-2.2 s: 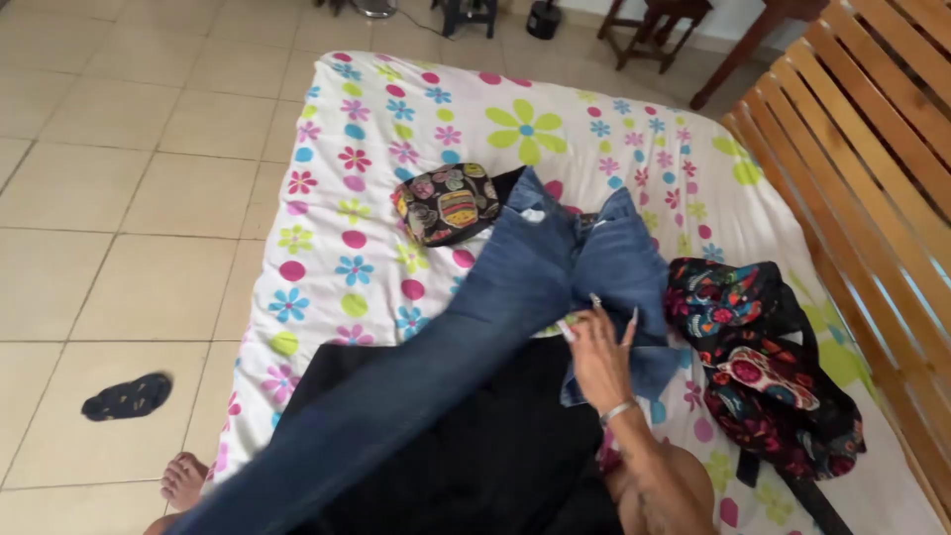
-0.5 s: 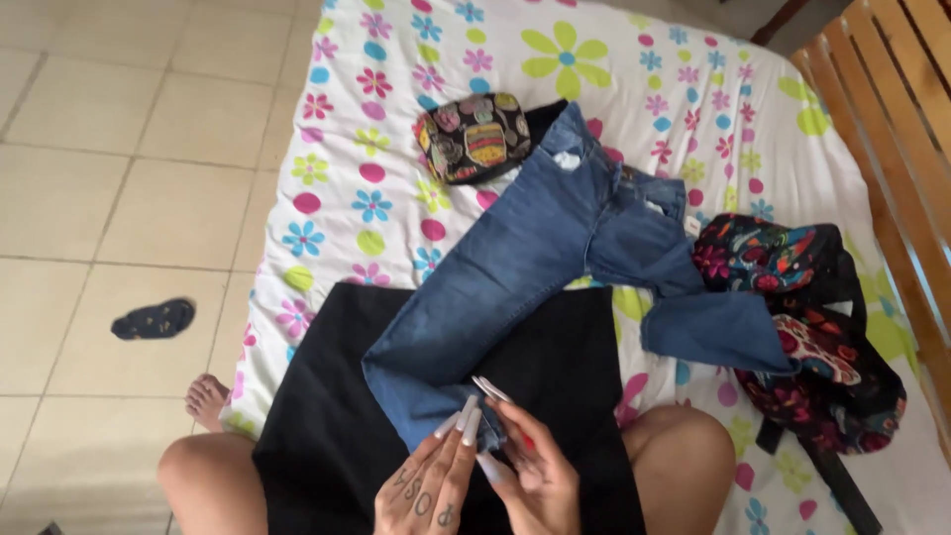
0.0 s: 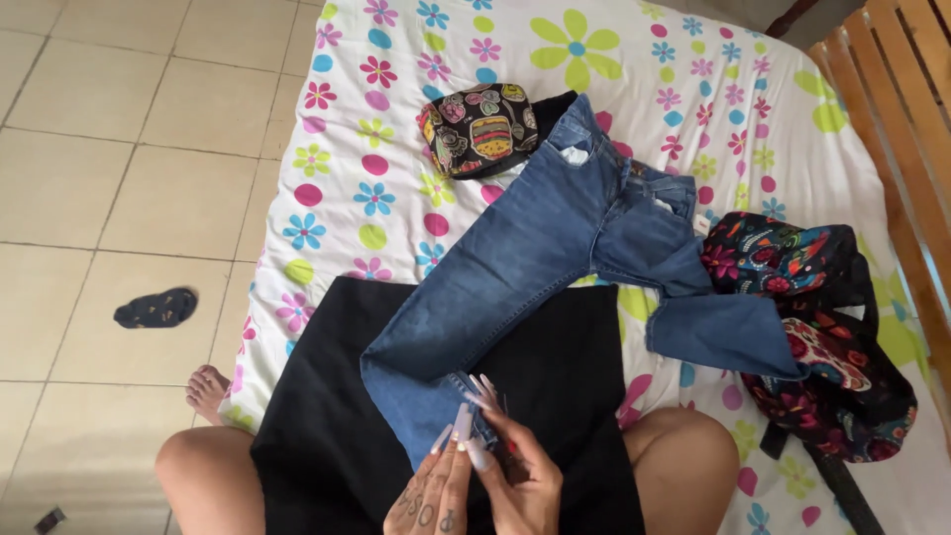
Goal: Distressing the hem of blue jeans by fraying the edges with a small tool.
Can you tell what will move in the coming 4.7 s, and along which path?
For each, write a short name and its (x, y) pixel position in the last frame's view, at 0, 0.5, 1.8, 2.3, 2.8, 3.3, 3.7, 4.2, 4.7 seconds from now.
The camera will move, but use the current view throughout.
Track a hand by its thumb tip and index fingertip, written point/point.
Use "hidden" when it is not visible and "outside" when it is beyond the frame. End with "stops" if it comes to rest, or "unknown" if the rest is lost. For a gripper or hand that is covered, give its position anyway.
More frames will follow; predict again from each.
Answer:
small red seam ripper: (511, 440) (515, 441) (533, 425) (541, 426) (547, 425) (523, 414) (504, 406) (528, 410) (506, 391)
left hand: (471, 461)/(465, 441) (451, 504)/(431, 471) (495, 443)/(472, 385) (477, 442)/(481, 430) (473, 427)/(476, 402) (465, 430)/(470, 436) (467, 454)/(462, 411) (493, 488)/(467, 425) (457, 442)/(470, 434)
right hand: (474, 449)/(475, 419) (480, 440)/(485, 433) (509, 419)/(510, 402) (501, 444)/(515, 418) (495, 457)/(513, 409) (534, 423)/(523, 403) (490, 435)/(487, 434) (512, 449)/(516, 444) (519, 406)/(503, 400)

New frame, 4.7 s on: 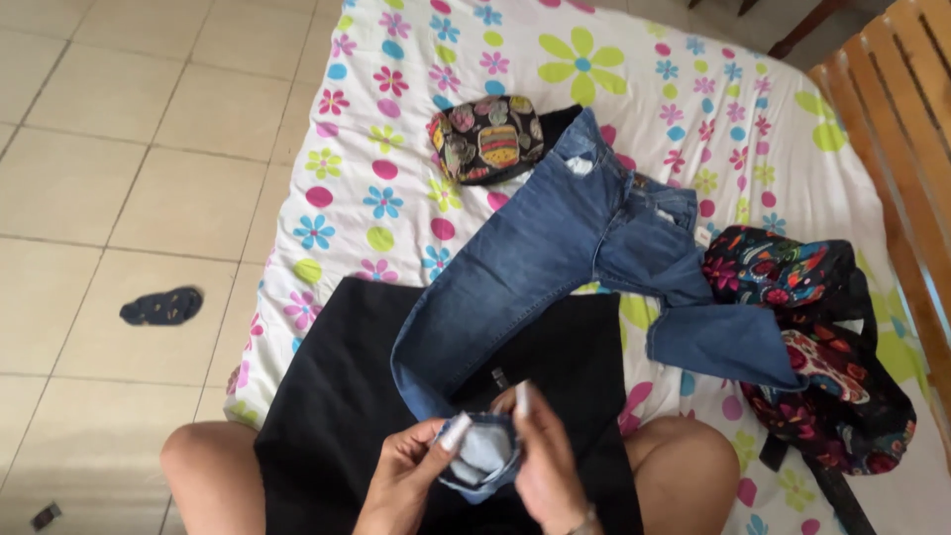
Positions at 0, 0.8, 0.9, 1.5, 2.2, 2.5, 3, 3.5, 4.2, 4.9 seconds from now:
small red seam ripper: (507, 392) (532, 485) (537, 488) (539, 495) (553, 507) (553, 509) (544, 501) (547, 504) (562, 495) (538, 524)
left hand: (457, 442)/(470, 435) (489, 476)/(509, 445) (488, 479)/(508, 447) (505, 465)/(525, 455) (480, 454)/(501, 461) (478, 453)/(498, 458) (476, 456)/(497, 456) (478, 458)/(500, 464) (507, 512)/(517, 469) (502, 506)/(486, 459)
right hand: (518, 408)/(504, 401) (536, 512)/(539, 501) (539, 515)/(539, 504) (532, 523)/(542, 520) (562, 520)/(574, 529) (557, 523)/outside (557, 524)/(554, 531) (561, 518)/(559, 529) (572, 517)/(575, 517) outside

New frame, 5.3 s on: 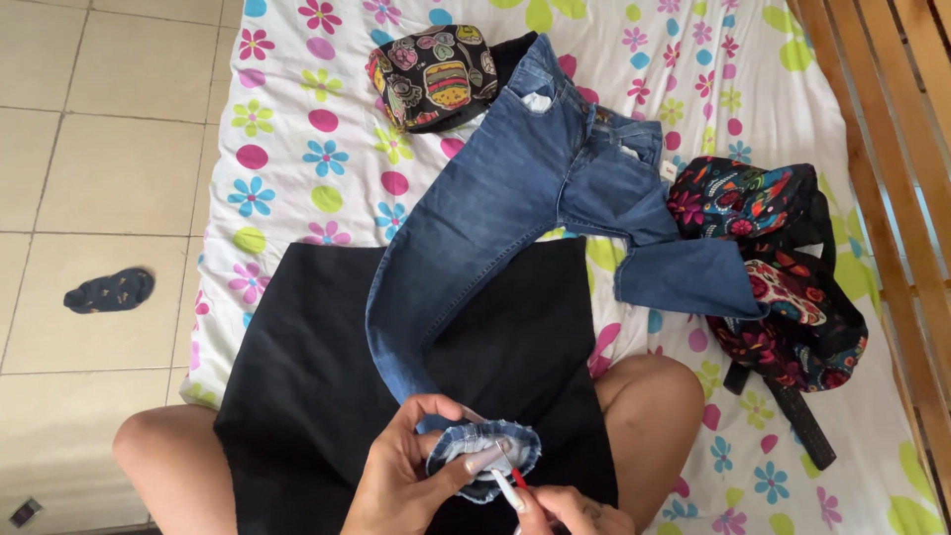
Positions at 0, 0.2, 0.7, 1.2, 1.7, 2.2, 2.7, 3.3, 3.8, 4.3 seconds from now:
small red seam ripper: (517, 477) (520, 475) (516, 471) (513, 467) (557, 419) (509, 460) (509, 455) (509, 454) (508, 451) (548, 422)
left hand: (479, 465)/(459, 420) (479, 463)/(458, 418) (478, 458)/(454, 414) (475, 460)/(450, 414) (469, 460)/(444, 419) (464, 453)/(439, 409) stops
right hand: (522, 491)/(533, 501) (525, 486)/(534, 501) (519, 480)/(532, 494) (514, 476)/(531, 481) (554, 439)/(563, 446) (512, 468)/(523, 474) (511, 462)/(522, 465) (511, 465)/(526, 471) (509, 461)/(522, 469) (541, 436)/(552, 439)

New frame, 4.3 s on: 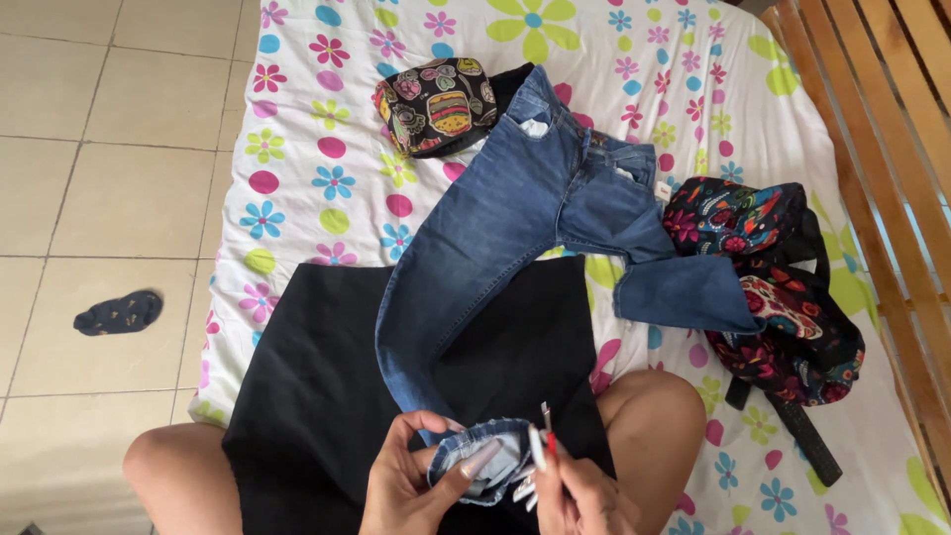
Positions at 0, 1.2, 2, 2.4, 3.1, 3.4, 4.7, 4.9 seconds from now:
small red seam ripper: (550, 440) (510, 469) (517, 467) (511, 469) (522, 467) (544, 435) (519, 464) (525, 464)
right hand: (543, 454)/(554, 456) (510, 475)/(523, 482) (517, 476)/(528, 479) (513, 477)/(523, 485) (517, 470)/(531, 470) (546, 443)/(560, 445) (524, 470)/(532, 471) (528, 470)/(544, 471)

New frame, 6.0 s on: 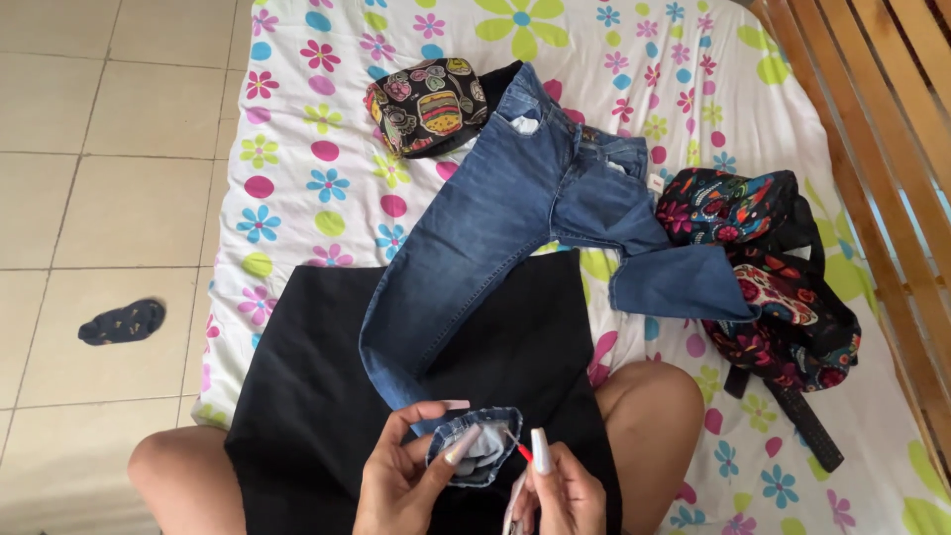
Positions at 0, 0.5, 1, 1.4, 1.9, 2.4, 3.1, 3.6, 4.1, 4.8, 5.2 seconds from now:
blue jeans: (496, 210) (497, 210) (501, 210) (507, 211) (508, 212) (546, 231) (511, 197) (532, 150) (503, 188) (502, 225) (494, 232)
small red seam ripper: (525, 452) (519, 455) (521, 458) (530, 451) (584, 402) (562, 162) (556, 25) outside (513, 122) (470, 321) (470, 343)
left hand: (456, 456)/(442, 412) (456, 451)/(447, 411) (469, 448)/(480, 415) (481, 461)/(484, 423) (475, 456)/(474, 426) (489, 342)/(481, 297) (457, 274)/(454, 254) (385, 203)/(391, 218) (416, 341)/(438, 368) (440, 420)/(426, 399) (449, 416)/(448, 406)
right hand: (536, 463)/(528, 479) (536, 470)/(523, 473) (524, 474)/(532, 479) (533, 469)/(528, 473) (576, 422)/(565, 409) (565, 187)/(573, 173) unknown

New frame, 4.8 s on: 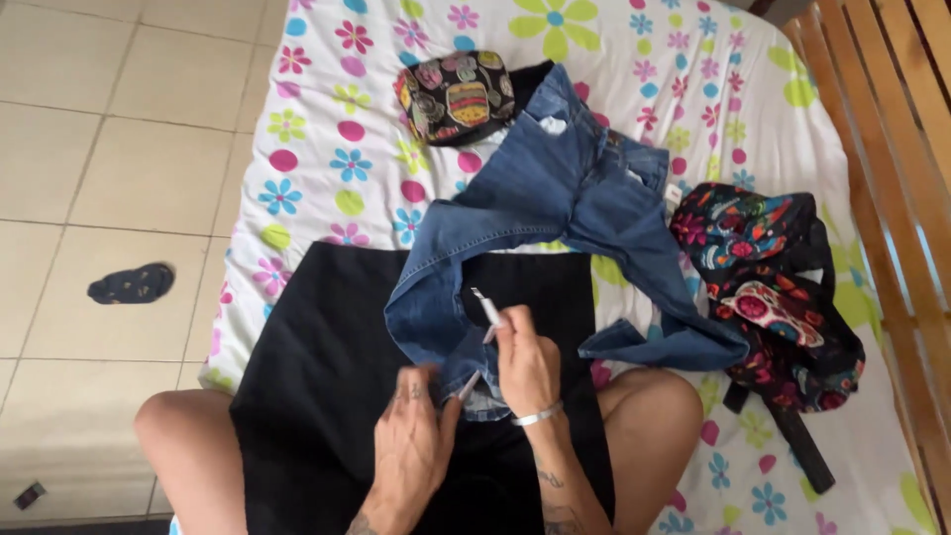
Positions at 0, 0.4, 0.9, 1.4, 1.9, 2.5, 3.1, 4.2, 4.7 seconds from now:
small red seam ripper: (486, 306) (484, 328) (522, 313) (486, 312) (514, 304) (514, 302) (502, 312) (526, 386) (527, 386)
left hand: (451, 400)/(438, 379) (460, 396)/(460, 386) (433, 377)/(441, 377) (461, 385)/(457, 391) (423, 366)/(431, 334) (448, 365)/(474, 364) (487, 385)/(478, 369) (467, 368)/(489, 378) (469, 369)/(491, 378)
right hand: (502, 323)/(503, 321) (497, 353)/(499, 353) (526, 329)/(512, 338) (497, 336)/(497, 335) (515, 316)/(503, 323) (520, 316)/(505, 321) (507, 325)/(496, 332) (541, 400)/(526, 396) (545, 405)/(538, 403)

